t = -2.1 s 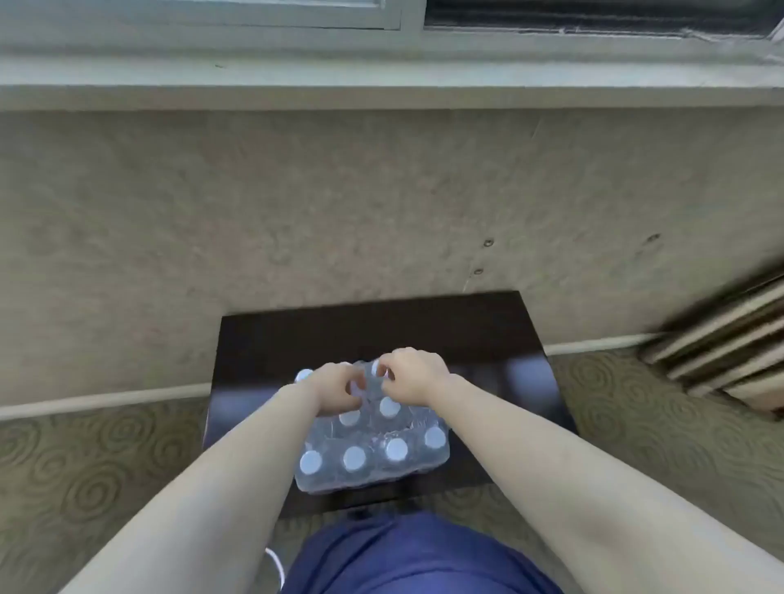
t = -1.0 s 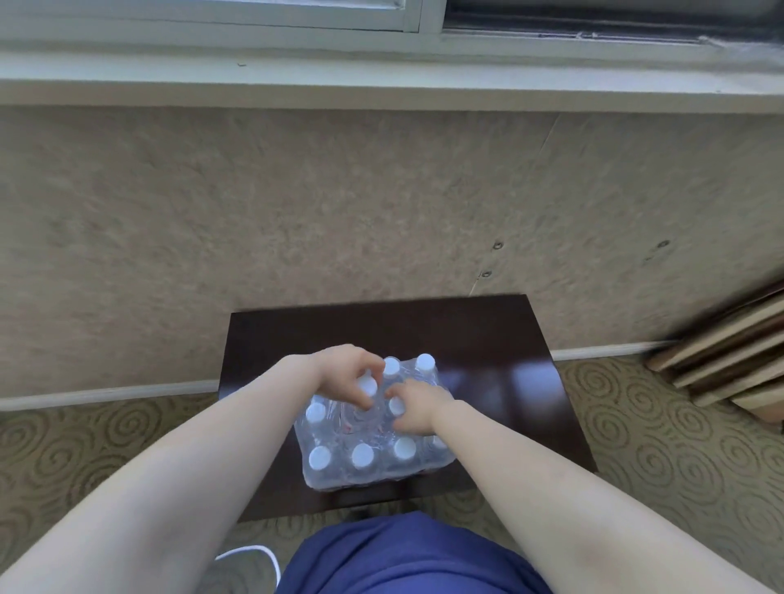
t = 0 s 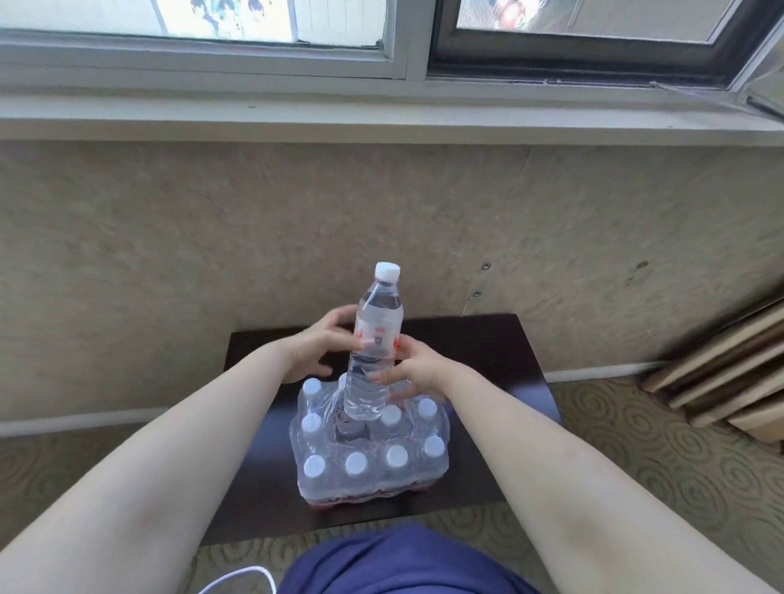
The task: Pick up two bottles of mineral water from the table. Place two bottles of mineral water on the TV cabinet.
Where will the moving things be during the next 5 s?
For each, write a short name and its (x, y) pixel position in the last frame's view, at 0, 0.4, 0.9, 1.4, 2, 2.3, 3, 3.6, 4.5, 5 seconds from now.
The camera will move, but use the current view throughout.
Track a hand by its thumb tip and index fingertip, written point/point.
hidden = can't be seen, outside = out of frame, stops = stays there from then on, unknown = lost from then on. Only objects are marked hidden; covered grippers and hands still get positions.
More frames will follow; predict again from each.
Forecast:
clear water bottle with white cap: (374, 343) (366, 338) (344, 350) (337, 357) (333, 367) (322, 363) (216, 452) outside outside hidden
clear water bottle with white cap: (391, 426) (391, 426) (391, 426) (387, 416) (380, 355) (370, 359) (274, 423) outside outside outside
left hand: (371, 349)/(370, 313) (382, 365)/(379, 334) (357, 375)/(353, 346) (351, 382)/(347, 354) (350, 383)/(347, 356) (339, 371)/(340, 350) (237, 447)/(232, 419) outside unknown
right hand: (370, 383)/(371, 347) (369, 377)/(361, 346) (411, 420)/(396, 413) (385, 412)/(389, 392) (373, 273)/(374, 288) (345, 271)/(349, 297) (204, 342)/(215, 369) outside unknown

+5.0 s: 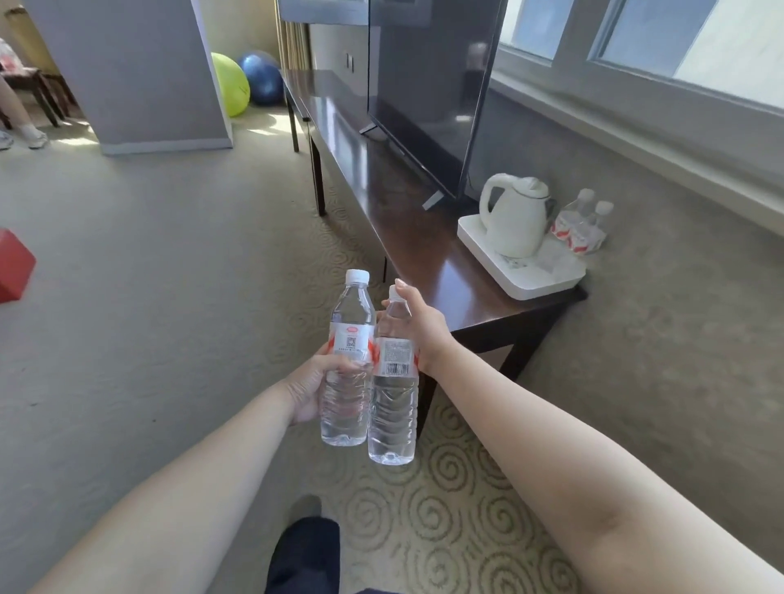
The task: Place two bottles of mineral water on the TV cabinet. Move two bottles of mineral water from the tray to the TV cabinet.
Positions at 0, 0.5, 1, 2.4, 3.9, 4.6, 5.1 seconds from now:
clear water bottle with white cap: (349, 359) (311, 238) (358, 194) (431, 176) (437, 172) stops
clear water bottle with white cap: (394, 377) (339, 258) (380, 213) (439, 170) (446, 185) stops
left hand: (363, 373)/(374, 355) (315, 248)/(335, 242) (362, 204)/(376, 201) (417, 188)/(447, 182) (422, 197)/(436, 190) (488, 218)/(497, 220) (563, 209)/(580, 198)
right hand: (388, 289)/(382, 311) (355, 194)/(350, 214) (401, 164)/(395, 182) (466, 158)/(457, 172) (465, 172)/(464, 184) (511, 223)/(514, 220) (584, 226)/(623, 229)

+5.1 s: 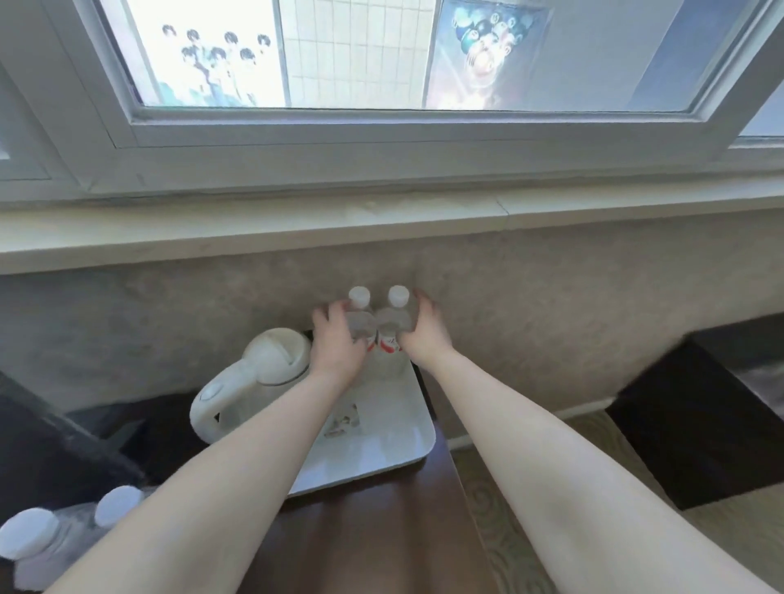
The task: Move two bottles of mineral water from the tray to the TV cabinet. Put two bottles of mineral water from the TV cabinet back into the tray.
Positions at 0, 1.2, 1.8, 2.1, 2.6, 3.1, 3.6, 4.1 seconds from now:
water bottle with red-and-white label: (360, 328) (321, 465) outside outside outside outside outside outside
water bottle with red-and-white label: (394, 327) (377, 462) outside outside outside outside outside outside
left hand: (360, 337)/(346, 303) (338, 439)/(327, 408) outside/(220, 583) outside outside outside outside outside
right hand: (395, 327)/(416, 292) (362, 432)/(376, 411) outside/(285, 590) outside outside outside outside outside

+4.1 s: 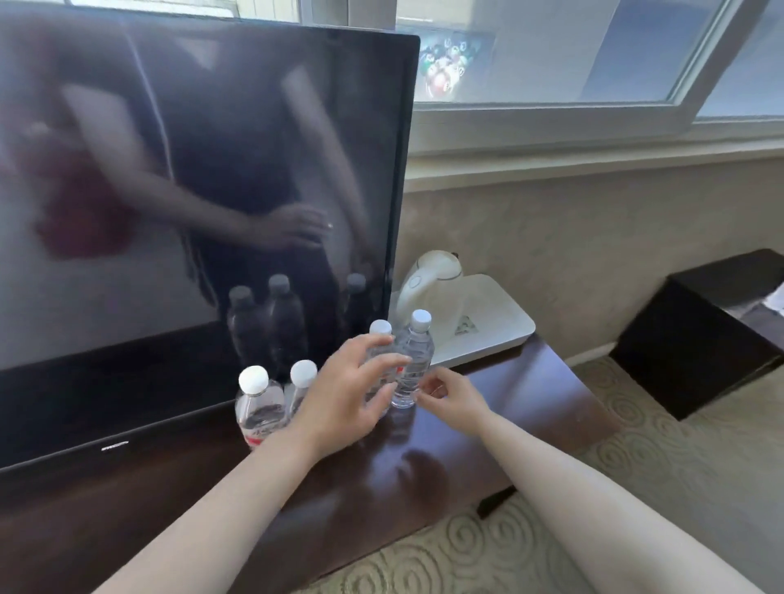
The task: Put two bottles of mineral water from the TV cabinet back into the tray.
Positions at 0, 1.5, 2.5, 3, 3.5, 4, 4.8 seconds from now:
clear water bottle with white cap: (379, 358) (414, 369) (493, 261) (475, 255) stops
clear water bottle with white cap: (412, 359) (449, 362) (510, 257) (495, 256) stops
left hand: (392, 386)/(403, 358) (433, 366)/(423, 339) (505, 254)/(494, 242) (485, 242)/(471, 236) (481, 246)/(466, 229) (481, 239)/(474, 224) (480, 226)/(461, 224)
right hand: (412, 397)/(422, 391) (452, 377)/(435, 334) (514, 272)/(503, 248) (496, 267)/(493, 240) (491, 269)/(493, 242) (492, 245)/(497, 226) (493, 234)/(493, 223)

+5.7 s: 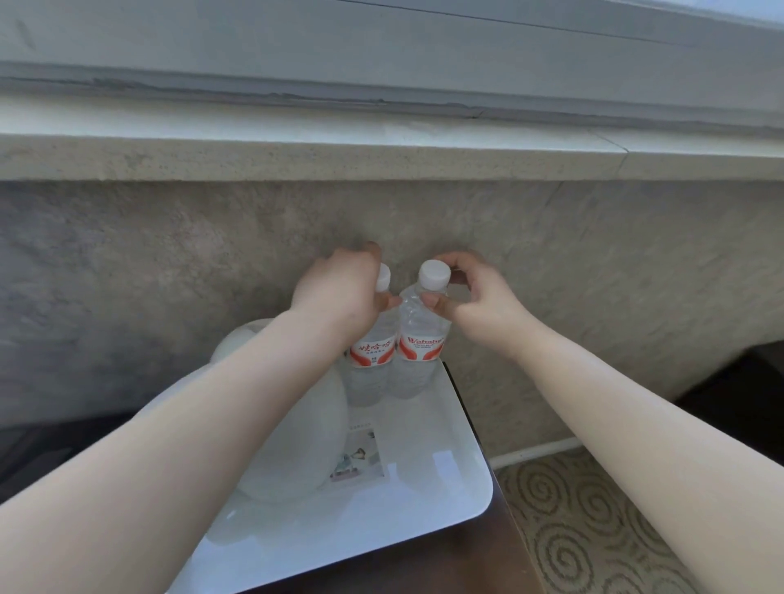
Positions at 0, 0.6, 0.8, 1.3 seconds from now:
left hand: (396, 288)/(366, 267) (387, 291)/(375, 244) (396, 292)/(376, 255) (379, 314)/(378, 258)
right hand: (421, 292)/(430, 265) (420, 292)/(424, 259) (426, 292)/(427, 251) (459, 312)/(443, 258)

